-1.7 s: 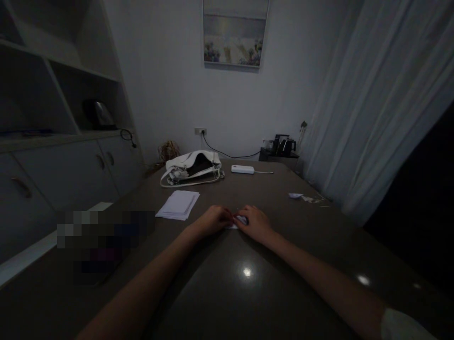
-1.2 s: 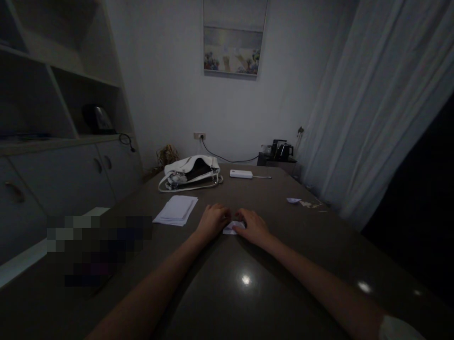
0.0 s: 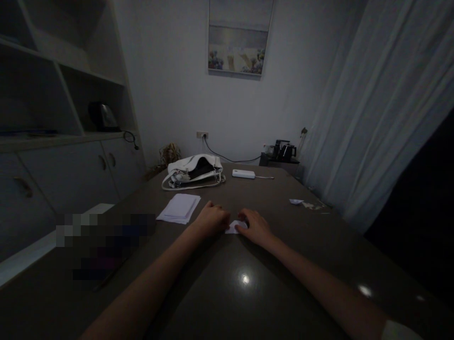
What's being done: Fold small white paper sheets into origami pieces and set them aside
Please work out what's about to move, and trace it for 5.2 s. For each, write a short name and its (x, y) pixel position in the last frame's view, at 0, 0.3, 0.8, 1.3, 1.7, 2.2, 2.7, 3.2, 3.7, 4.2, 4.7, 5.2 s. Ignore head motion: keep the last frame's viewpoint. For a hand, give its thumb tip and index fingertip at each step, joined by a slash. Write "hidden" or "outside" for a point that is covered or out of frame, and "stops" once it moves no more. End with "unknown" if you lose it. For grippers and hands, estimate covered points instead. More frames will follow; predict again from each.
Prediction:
left hand: (228, 226)/(226, 224) (226, 228)/(225, 226) (233, 220)/(233, 221) (232, 221)/(232, 222) (230, 222)/(231, 224) (231, 228)/(234, 224) (234, 227)/(234, 222) (233, 228)/(237, 222) (238, 232)/(239, 232) (239, 235)/(241, 234) (235, 232)/(236, 231) (233, 230)/(236, 231)
right hand: (238, 226)/(239, 219) (238, 227)/(240, 219) (238, 226)/(240, 219) (238, 226)/(240, 219) (238, 227)/(240, 219) (239, 226)/(240, 219) (243, 220)/(246, 219) (242, 222)/(246, 220) (242, 223)/(246, 221) (239, 222)/(246, 223) (242, 223)/(242, 224) (241, 227)/(241, 229)

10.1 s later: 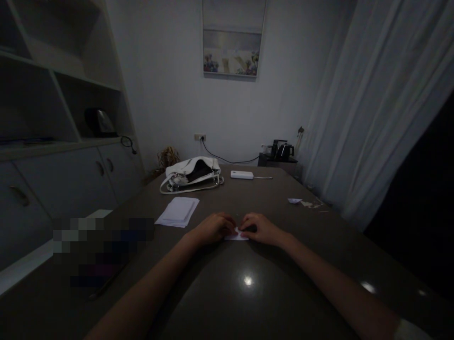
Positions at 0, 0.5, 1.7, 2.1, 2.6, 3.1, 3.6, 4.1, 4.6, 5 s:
left hand: (232, 233)/(238, 234) (231, 232)/(238, 233) (231, 233)/(236, 236) (234, 232)/(235, 237) (233, 232)/(235, 236) (235, 232)/(236, 235) (228, 235)/(234, 231) (235, 240)/(236, 236) (237, 244)/(235, 239) (239, 242)/(236, 240)
right hand: (242, 236)/(239, 232) (242, 236)/(239, 231) (241, 229)/(243, 230) (250, 234)/(251, 234) (238, 226)/(238, 225) (250, 227)/(248, 227) (241, 239)/(236, 233) (240, 241)/(238, 235) (238, 245)/(237, 238) (237, 244)/(238, 239)

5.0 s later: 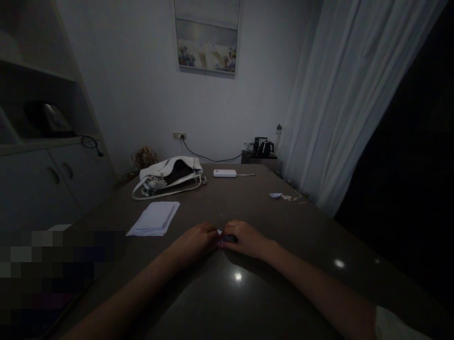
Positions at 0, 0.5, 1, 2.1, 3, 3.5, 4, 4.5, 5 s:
left hand: (222, 245)/(219, 243) (219, 245)/(224, 239) (218, 237)/(219, 240) (217, 236)/(216, 240) (218, 231)/(216, 231) (220, 235)/(217, 229) (219, 237)/(218, 229) (220, 229)/(221, 231) (221, 237)/(219, 229)
right hand: (221, 246)/(222, 241) (224, 243)/(222, 239) (226, 237)/(223, 239) (225, 235)/(222, 238) (223, 229)/(223, 229) (222, 229)/(223, 231) (222, 229)/(223, 224) (222, 230)/(225, 228) (220, 237)/(219, 221)

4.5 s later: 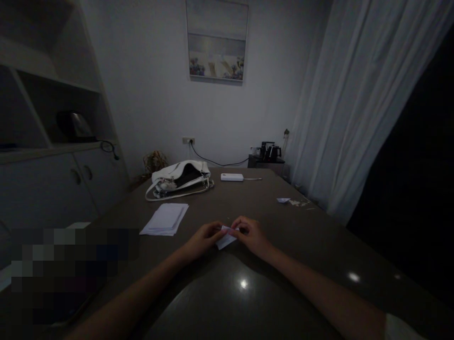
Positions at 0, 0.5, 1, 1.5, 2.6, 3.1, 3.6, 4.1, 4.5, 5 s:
small folded white paper: (226, 238) (227, 237) (228, 236) (227, 237) (228, 229) (228, 229) stops
left hand: (228, 231)/(228, 233) (229, 239)/(227, 231) (229, 235)/(226, 242) (230, 234)/(227, 240) (228, 233)/(225, 227) (227, 234)/(229, 225) (228, 237)/(234, 225) stops
right hand: (229, 232)/(232, 230) (228, 239)/(227, 223) (230, 235)/(230, 220) (231, 228)/(230, 220) (230, 231)/(229, 220) (233, 227)/(232, 218) (233, 228)/(232, 217) (231, 229)/(231, 219) (230, 230)/(228, 225) (230, 229)/(228, 221)

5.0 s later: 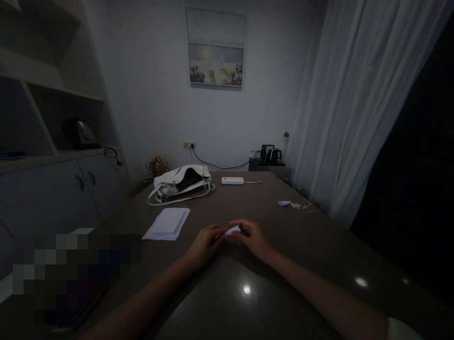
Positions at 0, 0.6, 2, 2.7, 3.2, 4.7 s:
small folded white paper: (233, 231) (233, 231) (231, 234) (230, 238) (230, 235) (229, 244)
left hand: (227, 236)/(234, 228) (228, 235)/(236, 231) (228, 235)/(232, 232) (227, 236)/(229, 240) (225, 233)/(228, 236) (231, 238)/(226, 250)
right hand: (231, 233)/(229, 225) (234, 230)/(232, 225) (232, 231)/(232, 234) (231, 233)/(231, 237) (232, 230)/(232, 233) (231, 231)/(233, 241)

